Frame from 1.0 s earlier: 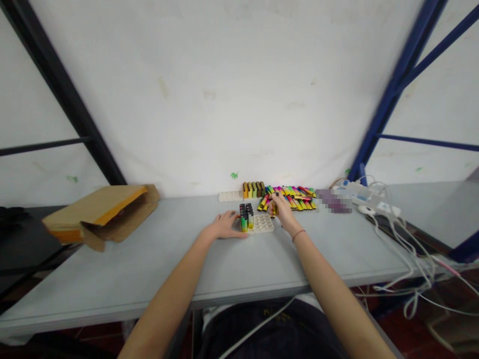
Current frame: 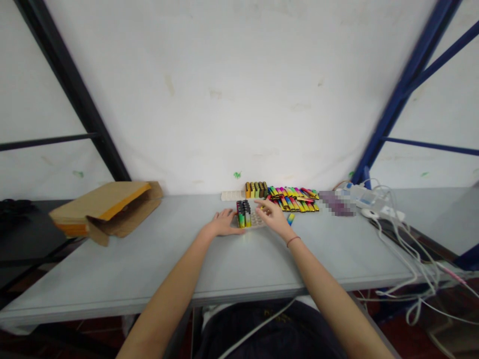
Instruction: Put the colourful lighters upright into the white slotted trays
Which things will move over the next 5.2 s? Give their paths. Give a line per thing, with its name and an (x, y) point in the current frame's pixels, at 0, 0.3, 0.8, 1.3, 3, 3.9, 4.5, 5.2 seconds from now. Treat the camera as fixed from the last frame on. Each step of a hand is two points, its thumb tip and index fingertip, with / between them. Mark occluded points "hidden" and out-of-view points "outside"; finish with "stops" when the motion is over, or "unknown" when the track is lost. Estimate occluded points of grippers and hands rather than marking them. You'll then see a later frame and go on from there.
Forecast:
blue and yellow lighter: (290, 218) (288, 224) (284, 221) (278, 218) (288, 206) hidden (261, 208) (254, 209)
right hand: (258, 210)/(254, 204) (286, 213)/(293, 207) (285, 214)/(283, 218) (282, 221)/(277, 216) (289, 197)/(285, 207) unknown

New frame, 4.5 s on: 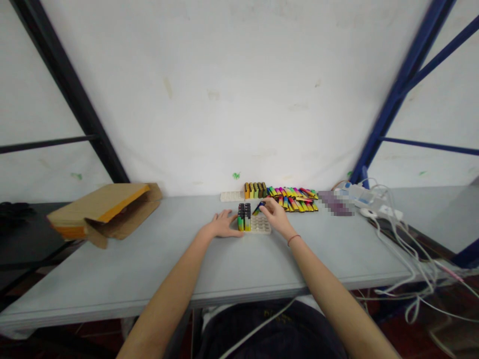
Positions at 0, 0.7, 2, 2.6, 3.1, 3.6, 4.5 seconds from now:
green and yellow lighter: hidden hidden (281, 208) (283, 207) (286, 205) (273, 208) (254, 213)
right hand: (261, 208)/(260, 203) (265, 210)/(257, 198) (282, 197)/(280, 209) (286, 198)/(283, 209) (290, 197)/(286, 208) (271, 198)/(270, 201) (258, 212)/(252, 206)

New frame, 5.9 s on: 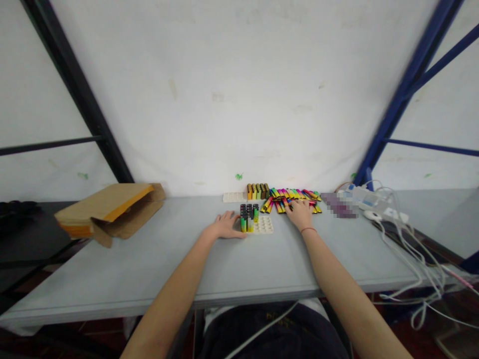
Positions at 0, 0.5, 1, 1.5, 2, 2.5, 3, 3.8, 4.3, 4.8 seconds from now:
red and yellow lighter: (288, 206) (287, 207) (295, 191) (291, 208) (291, 207) (288, 207) (277, 208) (258, 216) stops
right hand: (287, 206)/(289, 207) (287, 209)/(288, 209) (292, 198)/(294, 197) (293, 195)/(290, 210) (296, 195)/(290, 210) (291, 196)/(287, 210) (278, 199)/(278, 206) (259, 214)/(259, 208) (282, 207)/(280, 206) (283, 213)/(287, 213)

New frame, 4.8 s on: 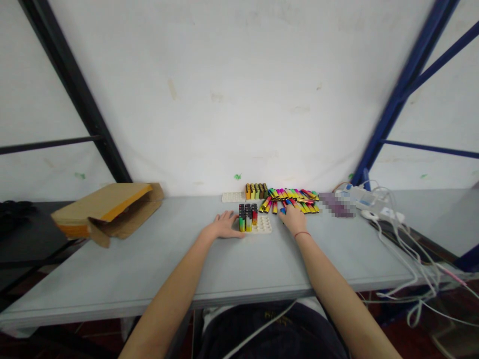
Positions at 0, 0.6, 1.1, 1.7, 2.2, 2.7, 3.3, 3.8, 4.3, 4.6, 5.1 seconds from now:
blue and yellow lighter: (284, 210) (283, 207) (283, 207) (283, 203) (281, 203) (283, 207) (288, 206) (288, 206) (275, 207) (266, 210) (259, 215)
right hand: (281, 213)/(285, 213) (282, 198)/(281, 210) (282, 196)/(280, 207) (275, 203)/(277, 201) (276, 199)/(273, 198) (284, 195)/(280, 208) (291, 196)/(287, 208) (291, 196)/(287, 208) (274, 202)/(272, 204) (266, 205)/(264, 205) (261, 212)/(261, 208)

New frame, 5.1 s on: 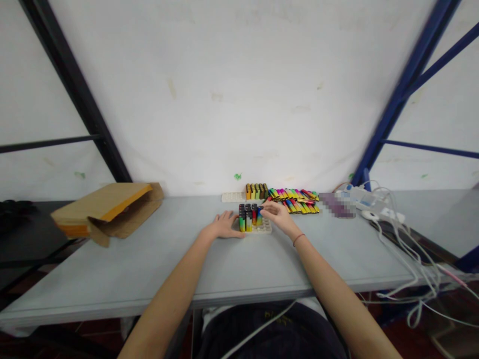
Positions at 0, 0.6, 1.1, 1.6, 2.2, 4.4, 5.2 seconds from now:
red and yellow lighter: hidden hidden (277, 207) (279, 212) (279, 206) hidden (259, 218)
right hand: (261, 212)/(261, 208) (258, 215)/(259, 214) (275, 211)/(274, 212) (280, 214)/(281, 215) (273, 203)/(275, 208) unknown

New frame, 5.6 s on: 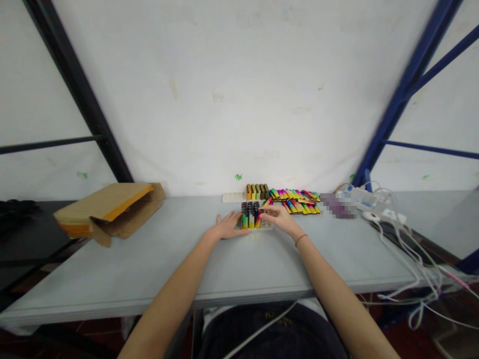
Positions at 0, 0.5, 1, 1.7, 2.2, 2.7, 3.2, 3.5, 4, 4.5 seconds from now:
magenta and yellow lighter: hidden hidden (271, 209) (283, 212) (282, 207) (277, 208) (286, 208) (288, 207) (288, 207) hidden
right hand: (260, 216)/(258, 211) (273, 211)/(263, 208) (273, 214)/(265, 210) (282, 215)/(282, 214) (275, 207)/(279, 206) (276, 200)/(276, 211) (288, 198)/(284, 209) stops

